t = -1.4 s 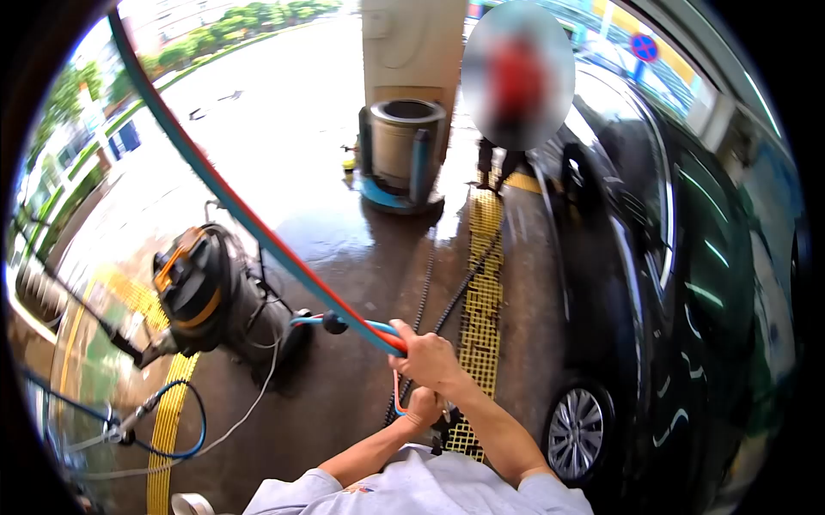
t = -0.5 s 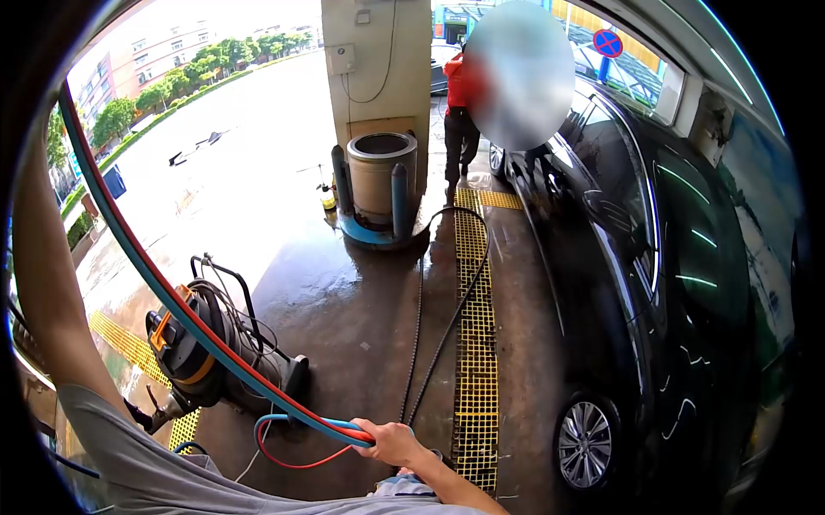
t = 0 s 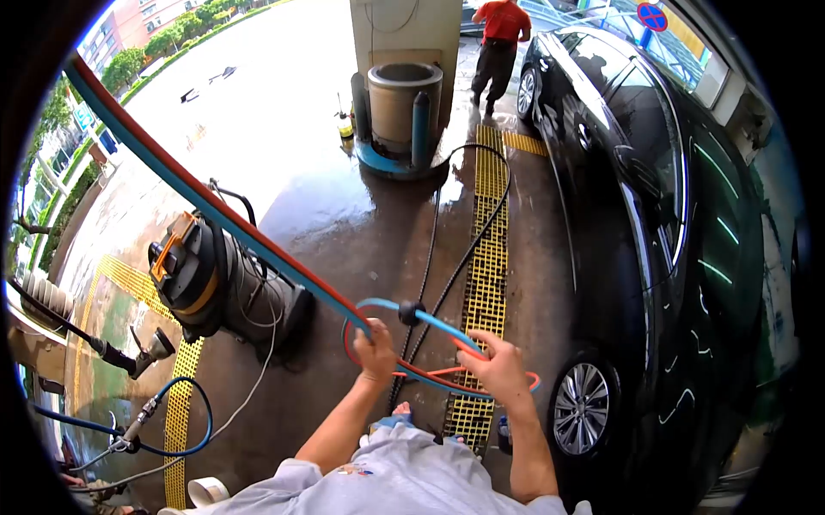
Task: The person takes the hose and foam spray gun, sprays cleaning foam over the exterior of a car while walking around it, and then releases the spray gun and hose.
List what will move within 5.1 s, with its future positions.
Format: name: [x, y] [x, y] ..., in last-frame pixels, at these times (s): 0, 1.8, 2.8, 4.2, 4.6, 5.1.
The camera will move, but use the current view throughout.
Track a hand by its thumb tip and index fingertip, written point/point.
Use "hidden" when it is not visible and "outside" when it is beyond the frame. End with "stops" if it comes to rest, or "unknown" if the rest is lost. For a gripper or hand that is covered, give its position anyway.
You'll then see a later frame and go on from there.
red and blue twin hose: [290, 270] [375, 339] [504, 409] [466, 439] [403, 419] [485, 424]
foam spray gun with black head: [505, 435] hidden outside [521, 489] [468, 469] [560, 506]
right hand: [458, 353]/[468, 331] [458, 410]/[469, 364] [609, 508]/[608, 506] [521, 479]/[501, 481] [483, 446]/[480, 448] [558, 513]/[568, 503]

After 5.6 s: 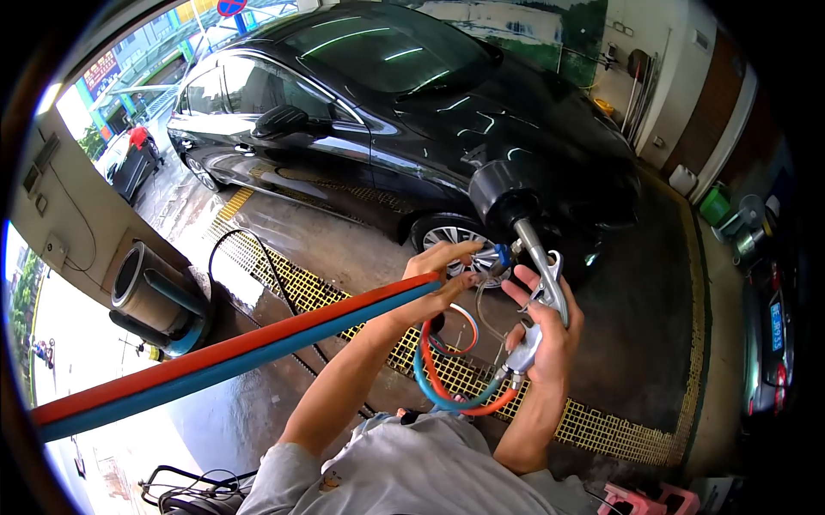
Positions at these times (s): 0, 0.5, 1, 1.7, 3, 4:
red and blue twin hose: [329, 322] [352, 319] [331, 293] [285, 292] [533, 303] [695, 313]
foam spray gun with black head: [526, 238] [530, 225] [496, 206] [370, 97] [654, 251] [644, 305]
left hand: [474, 274]/[478, 241] [506, 251]/[508, 221] [479, 227]/[478, 211] [348, 236]/[362, 242] [562, 262]/[566, 272] [686, 294]/[687, 292]
right hand: [538, 300]/[539, 260] [539, 288]/[536, 250] [502, 260]/[496, 247] [397, 133]/[394, 137] [668, 293]/[666, 277] [659, 325]/[655, 312]

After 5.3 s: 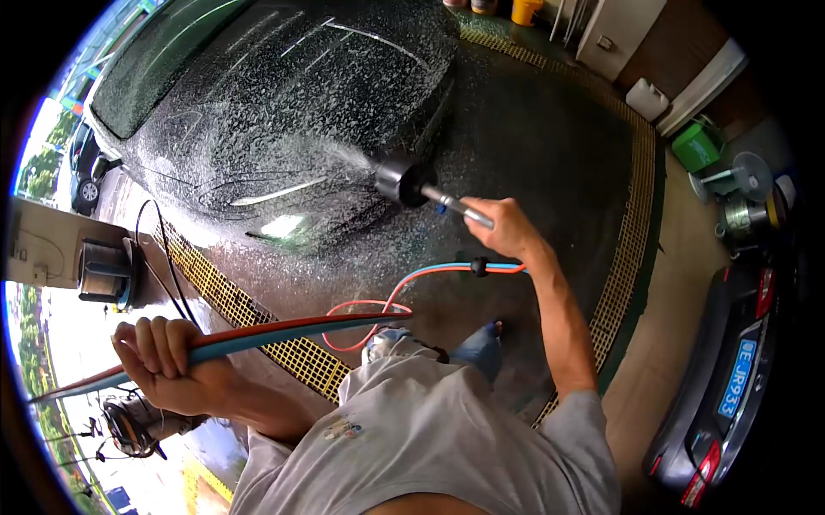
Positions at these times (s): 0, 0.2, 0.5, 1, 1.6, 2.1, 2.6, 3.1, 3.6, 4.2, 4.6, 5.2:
red and blue twin hose: [277, 332] [358, 331] [494, 242] [586, 86] [618, 38] outside outside outside outside outside outside outside
foam spray gun with black head: [432, 193] [561, 102] [547, 116] [542, 82] outside [534, 16] outside outside outside outside outside outside
left hand: [117, 348]/[124, 345] [138, 366]/[145, 351] [313, 243]/[336, 219] [531, 12]/[535, 7] [595, 1]/outside outside outside outside outside outside outside outside
right hand: [470, 216]/[463, 197] [576, 130]/[574, 121] [561, 130]/[560, 124] [570, 94]/[558, 83] outside [547, 17]/[542, 14] outside outside outside outside outside outside

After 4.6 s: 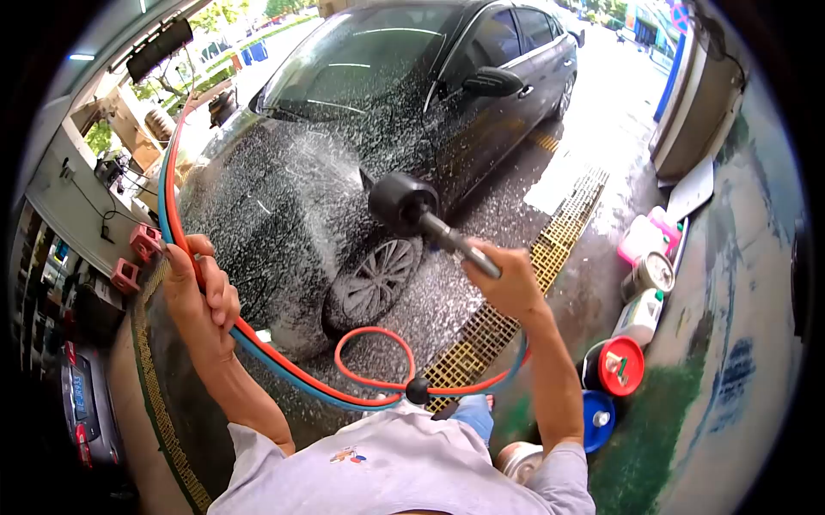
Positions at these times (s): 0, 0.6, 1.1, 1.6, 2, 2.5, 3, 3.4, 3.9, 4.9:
red and blue twin hose: [303, 381] [541, 183] [560, 83] [569, 100] [597, 107] [656, 123] [676, 126] [657, 99] [641, 89] [623, 57]
foam spray gun with black head: [431, 224] [570, 5] outside [565, 10] [607, 48] [595, 129] [605, 147] [605, 115] [586, 131] [596, 48]
left hand: [158, 250]/[202, 245] [415, 70]/[435, 84] [511, 33]/[513, 46] [513, 34]/[518, 38] [554, 42]/[555, 48] [636, 58]/[632, 66] [670, 84]/[665, 91] [648, 62]/[645, 68] [639, 47]/[635, 50] [617, 28]/[613, 32]
right hand: [472, 243]/[465, 225] [578, 13]/[578, 19] outside [575, 15]/[576, 19] [609, 52]/[609, 52] [606, 142]/[600, 133] [616, 158]/[610, 149] [610, 123]/[609, 120] [594, 137]/[590, 135] [605, 57]/[601, 54]

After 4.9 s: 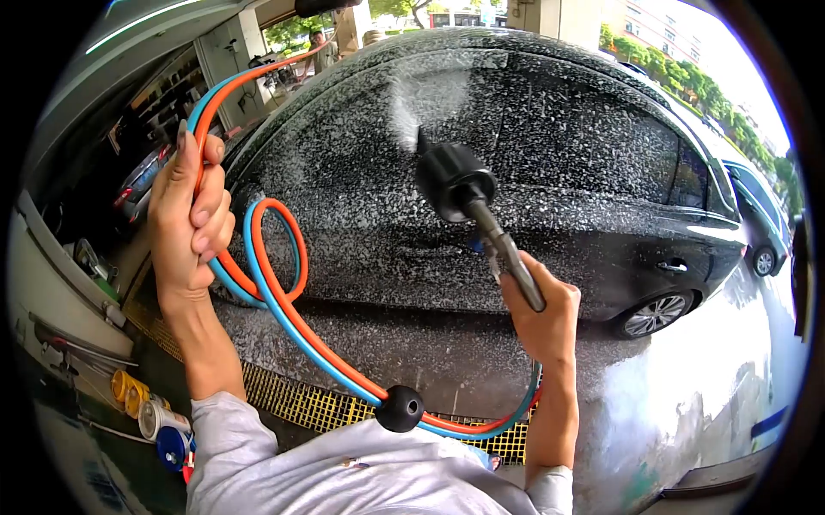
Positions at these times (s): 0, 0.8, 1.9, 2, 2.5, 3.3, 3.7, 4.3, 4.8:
red and blue twin hose: [284, 315] [660, 245] [717, 349] [720, 359] [702, 364] [724, 348] [688, 374] [749, 429] [748, 379]
foam spray gun with black head: [480, 212] [778, 179] [768, 308] [766, 305] [780, 301] [738, 309] [758, 299] [690, 362] [689, 419]
left hand: [176, 128]/[218, 146] [660, 24]/[653, 53] [745, 240]/[737, 251] [749, 256]/[741, 267] [730, 282]/[712, 291] [735, 333]/[719, 329] [693, 381]/[685, 373] unknown
right hand: [513, 273]/[519, 250] [782, 188]/[780, 195] [762, 333]/[760, 332] [761, 331]/[761, 328] [773, 303]/[774, 301] [727, 303]/[729, 297] [744, 294]/[745, 288] [677, 348]/[680, 352] [684, 416]/[679, 415]

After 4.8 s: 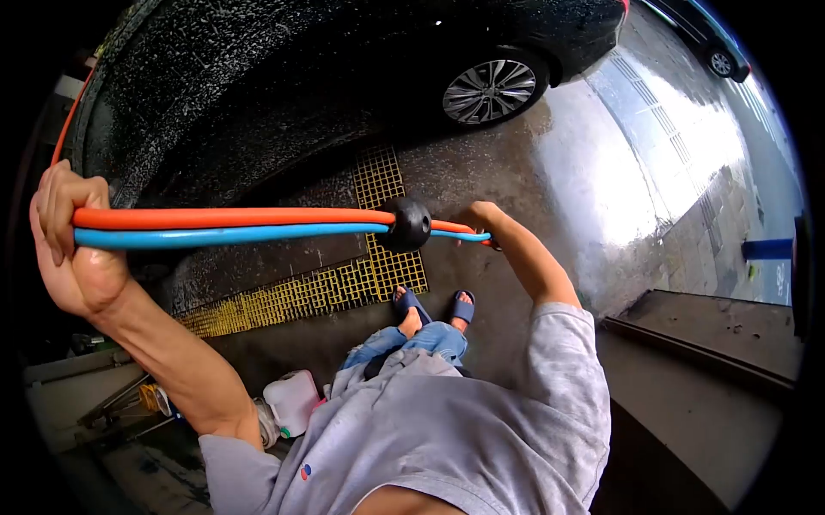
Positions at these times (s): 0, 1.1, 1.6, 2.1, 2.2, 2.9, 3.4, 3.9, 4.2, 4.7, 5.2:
red and blue twin hose: [232, 227] [182, 354] [98, 286] [134, 255] [141, 262] [175, 250] [181, 219] [230, 319] [286, 285] [321, 373] [470, 261]
foam spray gun with black head: [491, 241] [422, 243] [553, 206] [128, 89] [103, 116] [134, 125] [151, 121] [498, 210] [717, 208] [497, 195] [569, 104]
left hand: [41, 176]/[46, 217] [100, 328]/[124, 343] [102, 304]/[134, 315] [147, 269]/[174, 289] [154, 273]/[180, 291] [109, 236]/[156, 213] [107, 108]/[115, 122] [87, 172]/[97, 180] [92, 151]/[107, 161] [83, 227]/[109, 245] unknown
right hand: [468, 238]/[467, 235] [427, 240]/[427, 240] [546, 206]/[545, 210] [143, 177]/[167, 149] [115, 191]/[139, 161] [144, 194]/[151, 161] [174, 197]/[180, 167] [511, 308]/[518, 288] [704, 256]/[695, 257] [521, 228]/[522, 217] [611, 157]/[601, 141]

